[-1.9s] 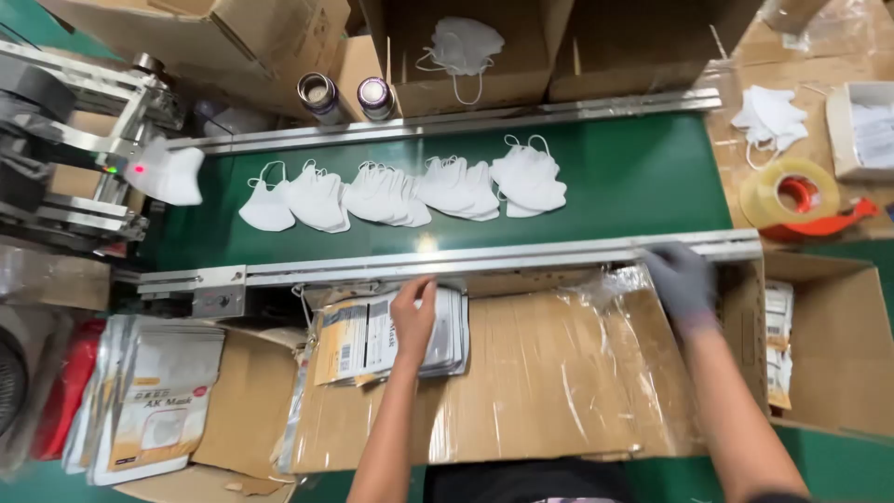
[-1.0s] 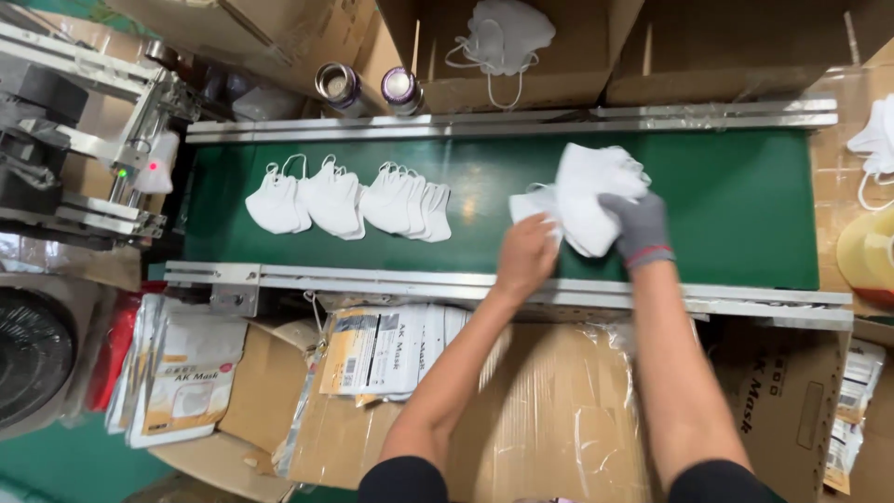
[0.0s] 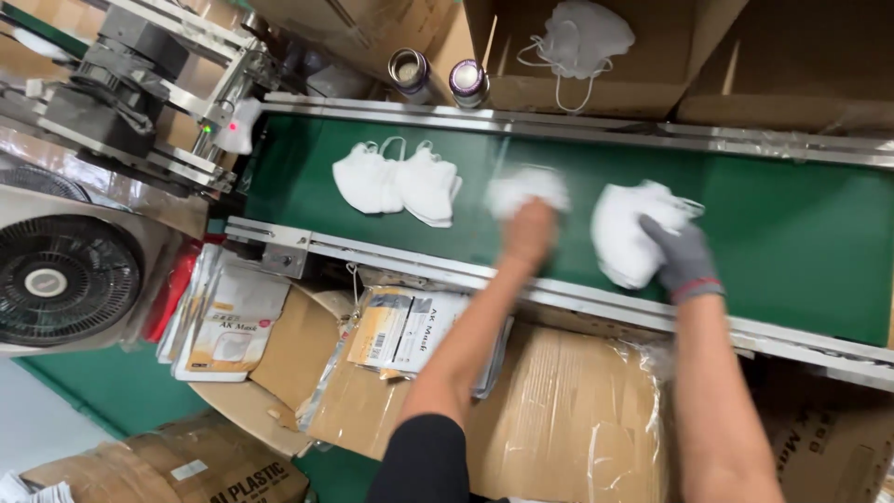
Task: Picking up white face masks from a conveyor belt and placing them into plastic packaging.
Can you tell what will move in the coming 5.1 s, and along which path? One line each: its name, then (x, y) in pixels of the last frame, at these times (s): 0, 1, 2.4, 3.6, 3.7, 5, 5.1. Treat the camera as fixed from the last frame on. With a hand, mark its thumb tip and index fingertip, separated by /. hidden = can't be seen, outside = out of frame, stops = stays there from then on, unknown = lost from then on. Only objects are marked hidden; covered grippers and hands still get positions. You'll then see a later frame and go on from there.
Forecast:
stack of white face masks: (636, 232) (505, 226) (453, 346) (470, 330) hidden hidden hidden
AK Mask plastic pouch: (405, 333) (405, 333) (380, 375) (416, 385) (417, 434) (556, 421) (545, 405)
left hand: (545, 218)/(546, 215) (506, 239)/(495, 214) (453, 355)/(450, 344) (452, 363)/(456, 348) (445, 365)/(452, 350) (467, 312)/(465, 303) (446, 303)/(447, 297)
right hand: (641, 227)/(642, 209) (526, 240)/(535, 195) (475, 340)/(472, 322) (486, 333)/(482, 315) (479, 354)/(476, 345) (613, 386)/(619, 366) (620, 377)/(641, 371)

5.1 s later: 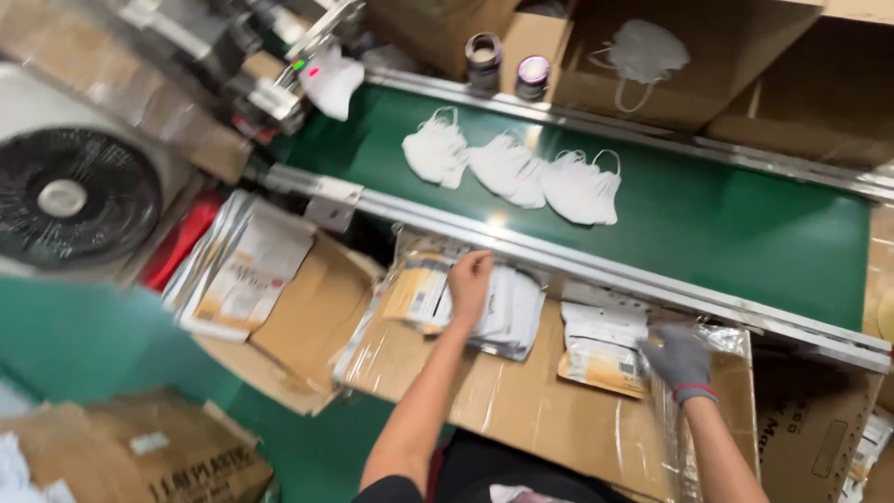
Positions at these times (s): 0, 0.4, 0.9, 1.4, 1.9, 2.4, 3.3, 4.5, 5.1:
stack of white face masks: (581, 190) (567, 204) (586, 176) (567, 172) (561, 216) (549, 201) (515, 188) (471, 327) (511, 363)
AK Mask plastic pouch: (440, 296) (440, 296) (440, 296) (440, 296) (440, 296) (440, 296) (440, 296) (414, 328) (458, 315)
left hand: (487, 257)/(486, 253) (518, 205)/(512, 203) (556, 206)/(547, 187) (536, 226)/(534, 211) (529, 252)/(504, 221) (405, 172)/(402, 173) (498, 224)/(477, 202) (463, 328)/(462, 326) (516, 312)/(509, 309)
right hand: (634, 337)/(650, 334) (563, 218)/(583, 217) (594, 199)/(597, 189) (566, 198)/(569, 186) (568, 234)/(572, 220) (567, 233)/(569, 223) (507, 235)/(523, 201) (495, 327)/(488, 314) (504, 317)/(512, 311)

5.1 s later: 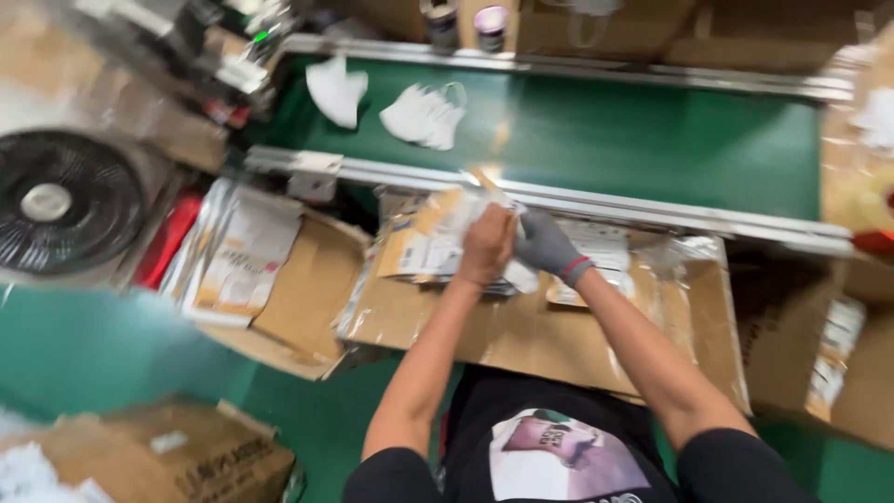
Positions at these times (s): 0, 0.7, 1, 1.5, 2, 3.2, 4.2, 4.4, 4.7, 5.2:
stack of white face masks: (423, 117) (423, 117) (423, 117) (423, 117) (423, 117) (423, 117) (505, 61) (544, 62) (545, 68) (557, 88)
AK Mask plastic pouch: (461, 226) (531, 206) (526, 235) (540, 257) (526, 243) (588, 248) stops
left hand: (516, 220)/(510, 218) (514, 221)/(498, 211) (486, 209)/(483, 208) (549, 184)/(532, 199) (517, 180)/(510, 196) (582, 203)/(570, 166) (521, 119)/(520, 121) (506, 97)/(503, 76) (406, 87)/(383, 81) (527, 103)/(501, 103)
right hand: (506, 236)/(513, 231) (545, 224)/(536, 206) (568, 225)/(585, 215) (549, 200)/(556, 209) (545, 263)/(543, 262) (625, 171)/(643, 159) (517, 83)/(517, 72) (557, 83)/(563, 68) (559, 90)/(563, 77) (561, 110)/(565, 92)

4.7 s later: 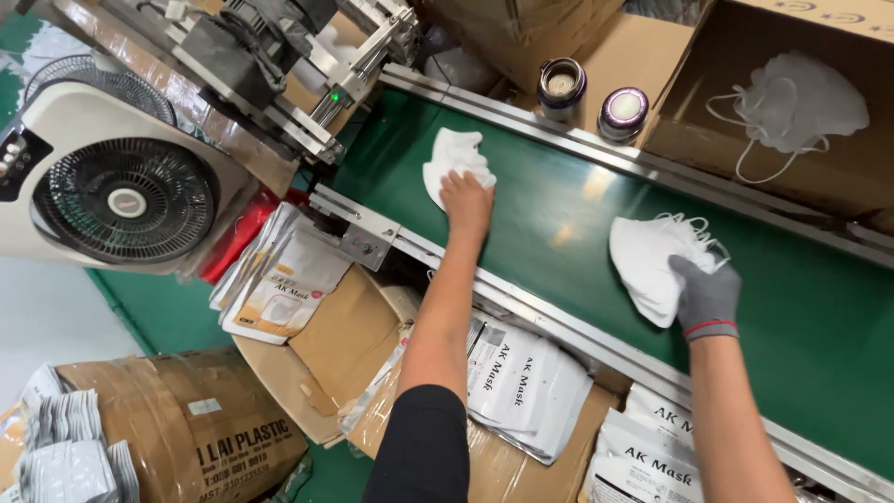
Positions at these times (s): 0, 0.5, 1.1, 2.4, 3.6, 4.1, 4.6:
stack of white face masks: (657, 263) (657, 314) (719, 371) (715, 375) (604, 263) (615, 244) (598, 272)
left hand: (490, 185)/(465, 173) (620, 282)/(591, 255) (619, 341)/(590, 282) (619, 343)/(589, 285) (593, 272)/(587, 225) (573, 281)/(547, 199) (594, 296)/(586, 246)
right hand: (673, 258)/(686, 239) (662, 313)/(677, 282) (725, 349)/(751, 332) (724, 352)/(747, 336) (612, 260)/(636, 216) (618, 276)/(643, 233) (595, 301)/(618, 239)

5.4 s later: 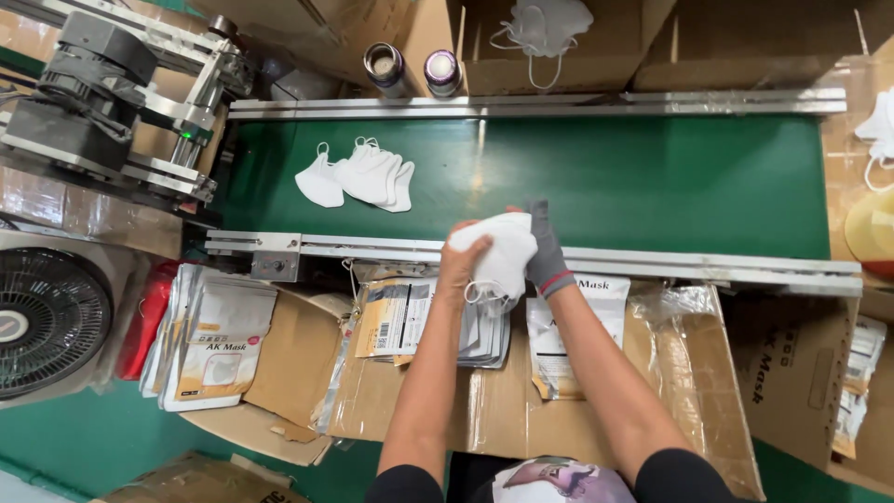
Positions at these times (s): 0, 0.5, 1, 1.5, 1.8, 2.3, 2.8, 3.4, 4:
stack of white face masks: (499, 253) (490, 251) (500, 198) (506, 206) (510, 205) (533, 163) (525, 188) (524, 266) (538, 178)
small bunch of white face masks: (548, 24) (548, 24) (548, 24) (548, 24) (548, 24) (543, 10) (548, 50) (555, 79) hidden
left hand: (490, 239)/(476, 223) (467, 234)/(460, 224) (506, 207)/(491, 195) (511, 234)/(492, 191) (519, 214)/(504, 191) (501, 146)/(502, 141) (490, 172)/(500, 160) (496, 252)/(501, 231) (467, 240)/(443, 219)
right hand: (543, 203)/(524, 199) (557, 206)/(526, 208) (492, 258)/(499, 213) (517, 219)/(527, 163) (528, 220)/(510, 180) (564, 22)/(583, 9) (589, 60)/(593, 55) (598, 92)/(595, 91) (537, 219)/(539, 179)

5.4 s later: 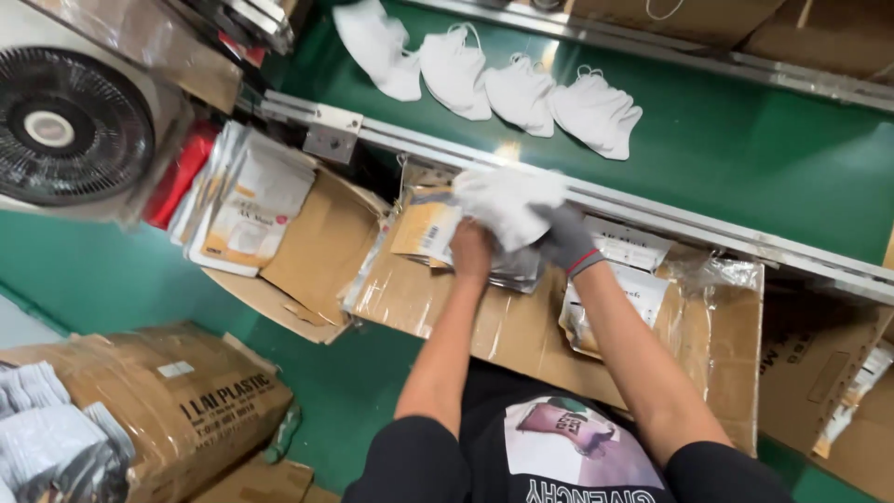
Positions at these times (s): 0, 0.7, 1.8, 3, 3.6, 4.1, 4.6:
stack of white face masks: (508, 203) (573, 227) hidden hidden hidden hidden hidden
stack of white face masks: (596, 115) (596, 115) (596, 115) (639, 144) (679, 141) (627, 116) (738, 160)
AK Mask plastic pouch: (432, 232) (571, 150) (571, 275) (611, 339) stops
left hand: (487, 233)/(486, 229) (570, 227)/(558, 220) (571, 245)/(568, 245) (594, 129)/(596, 126) (609, 103)/(591, 68) (584, 96)/(582, 91) (668, 111)/(649, 96)
right hand: (534, 204)/(525, 190) (582, 219)/(587, 217) (582, 262)/(600, 259) (665, 125)/(696, 132) (709, 111)/(712, 103) (642, 91)/(643, 81) (756, 141)/(765, 133)

